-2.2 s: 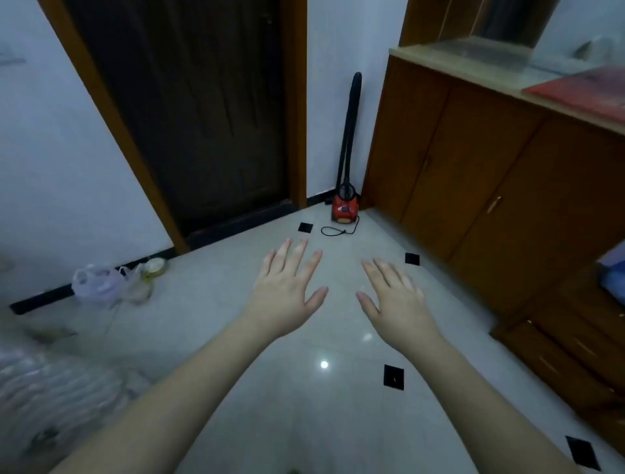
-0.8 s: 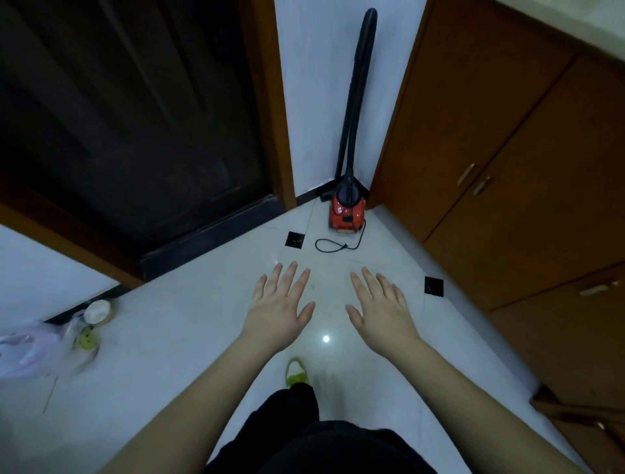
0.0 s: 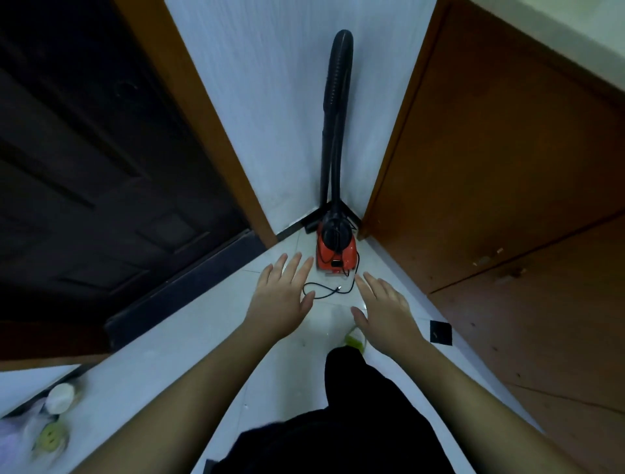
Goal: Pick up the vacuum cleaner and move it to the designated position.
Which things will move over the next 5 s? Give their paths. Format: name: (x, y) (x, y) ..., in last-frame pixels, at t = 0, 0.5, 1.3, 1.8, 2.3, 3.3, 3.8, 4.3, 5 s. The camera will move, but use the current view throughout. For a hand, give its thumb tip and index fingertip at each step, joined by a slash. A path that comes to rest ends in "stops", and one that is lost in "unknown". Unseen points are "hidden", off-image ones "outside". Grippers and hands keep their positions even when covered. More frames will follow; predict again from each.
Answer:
black vacuum wand with floor nozzle: (326, 161) (326, 161) (326, 161) (326, 161) (326, 161) (326, 161) (326, 161) (324, 190) (330, 179)
black power cord with plug: (336, 289) (336, 289) (336, 289) (336, 297) (351, 280) (346, 231) (341, 226) (353, 224) (347, 226)
left hand: (313, 288)/(308, 254) (302, 246)/(295, 236) (313, 289)/(318, 275) (310, 289)/(311, 278) (324, 284)/(324, 278) (333, 231)/(324, 235) (335, 229)/(335, 235) (323, 202)/(320, 195) (332, 182)/(329, 178)
right hand: (353, 303)/(358, 270) (341, 273)/(342, 254) (335, 297)/(333, 284) (338, 296)/(338, 294) (355, 281)/(355, 278) (343, 234)/(347, 227) (340, 216)/(329, 224) (338, 235)/(345, 230) (337, 231)/(334, 238)

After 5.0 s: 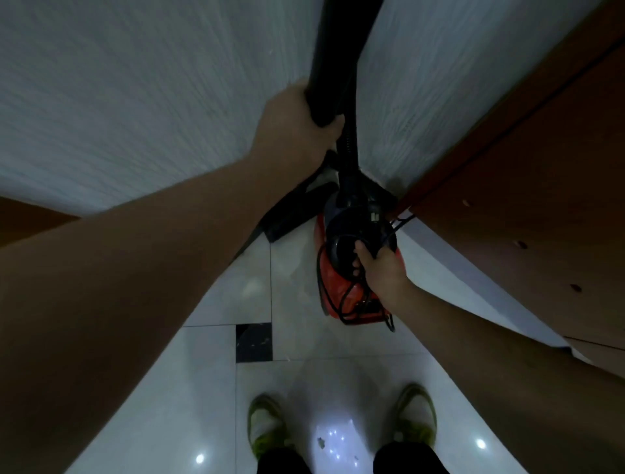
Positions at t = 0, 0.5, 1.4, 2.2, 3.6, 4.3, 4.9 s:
red and black vacuum cleaner: (355, 259) (414, 390) hidden hidden hidden hidden hidden
black vacuum wand with floor nozzle: (325, 103) (303, 199) hidden hidden hidden hidden hidden
black power cord with plug: (381, 225) (517, 363) hidden hidden hidden hidden hidden
left hand: (340, 110)/(324, 99) (375, 263)/(327, 220) unknown
right hand: (359, 241)/(356, 260) (468, 407)/(460, 445) unknown

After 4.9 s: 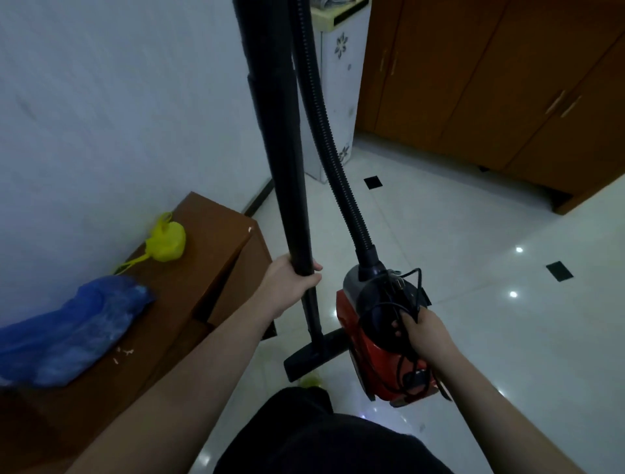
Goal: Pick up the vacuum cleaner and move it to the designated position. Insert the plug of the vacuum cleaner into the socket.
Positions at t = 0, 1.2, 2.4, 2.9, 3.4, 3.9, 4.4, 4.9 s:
red and black vacuum cleaner: (387, 330) (354, 152) (308, 184) (305, 193) (303, 202) (310, 197) stops
black vacuum wand with floor nozzle: (299, 244) (260, 145) hidden (242, 199) (246, 200) (248, 198) (259, 192) (268, 187)
black power cord with plug: (398, 288) (352, 123) (306, 168) (304, 176) (302, 184) (335, 169) (318, 167) (317, 172)
left hand: (320, 276)/(321, 270) (291, 130)/(292, 122) unknown
right hand: (404, 312)/(398, 322) (354, 133)/(350, 140) (310, 178)/(311, 181) unknown

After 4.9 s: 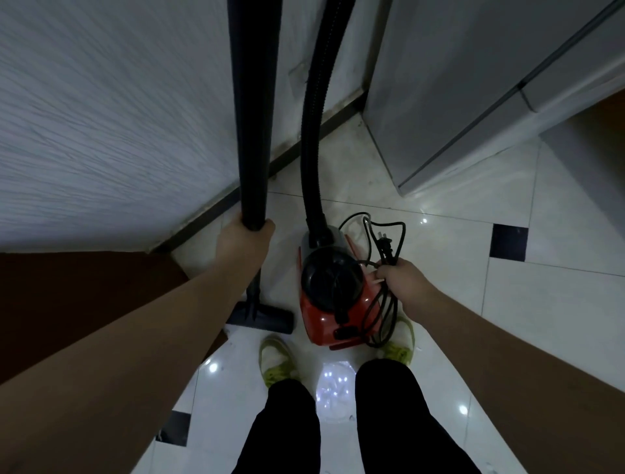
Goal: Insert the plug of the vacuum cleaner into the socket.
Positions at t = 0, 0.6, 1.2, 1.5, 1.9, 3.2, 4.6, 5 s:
red and black vacuum cleaner: (333, 288) (341, 285) (322, 292) (314, 284) (300, 246) stops
black vacuum wand with floor nozzle: (254, 200) (241, 198) (241, 198) (241, 198) (241, 198) (241, 198) hidden hidden
black power cord with plug: (385, 246) (398, 246) (469, 268) (471, 272) (419, 261) (430, 120) hidden hidden
left hand: (272, 221)/(263, 220) (330, 270)/(322, 279) (316, 292)/(316, 288) (311, 271)/(305, 274) (391, 277)/(395, 277) (363, 191)/(366, 196) unknown
right hand: (379, 276)/(370, 270) (386, 267)/(388, 272) (458, 276)/(450, 282) (461, 283)/(449, 287) (416, 275)/(398, 277) (442, 131)/(428, 137) unknown

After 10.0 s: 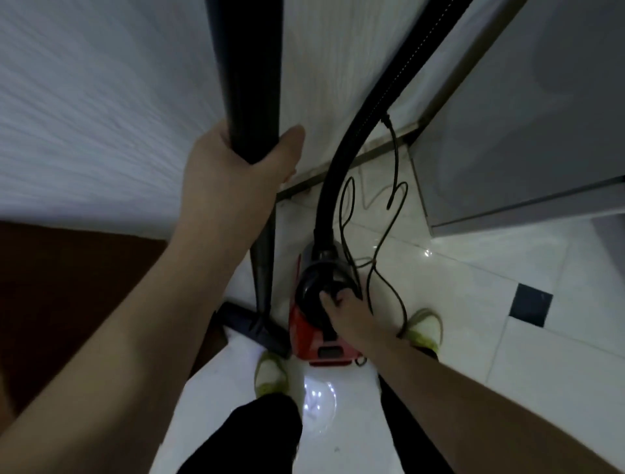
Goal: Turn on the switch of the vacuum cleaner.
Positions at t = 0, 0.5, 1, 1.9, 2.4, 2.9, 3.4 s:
red and black vacuum cleaner: (326, 308) (326, 313) (344, 393) outside outside outside outside
black vacuum wand with floor nozzle: (254, 142) (132, 222) hidden hidden outside outside outside
left hand: (296, 123)/(284, 147) (188, 196)/(177, 222) unknown
right hand: (321, 295)/(334, 298) (309, 339)/(330, 316) (336, 412)/(344, 383) outside outside outside outside

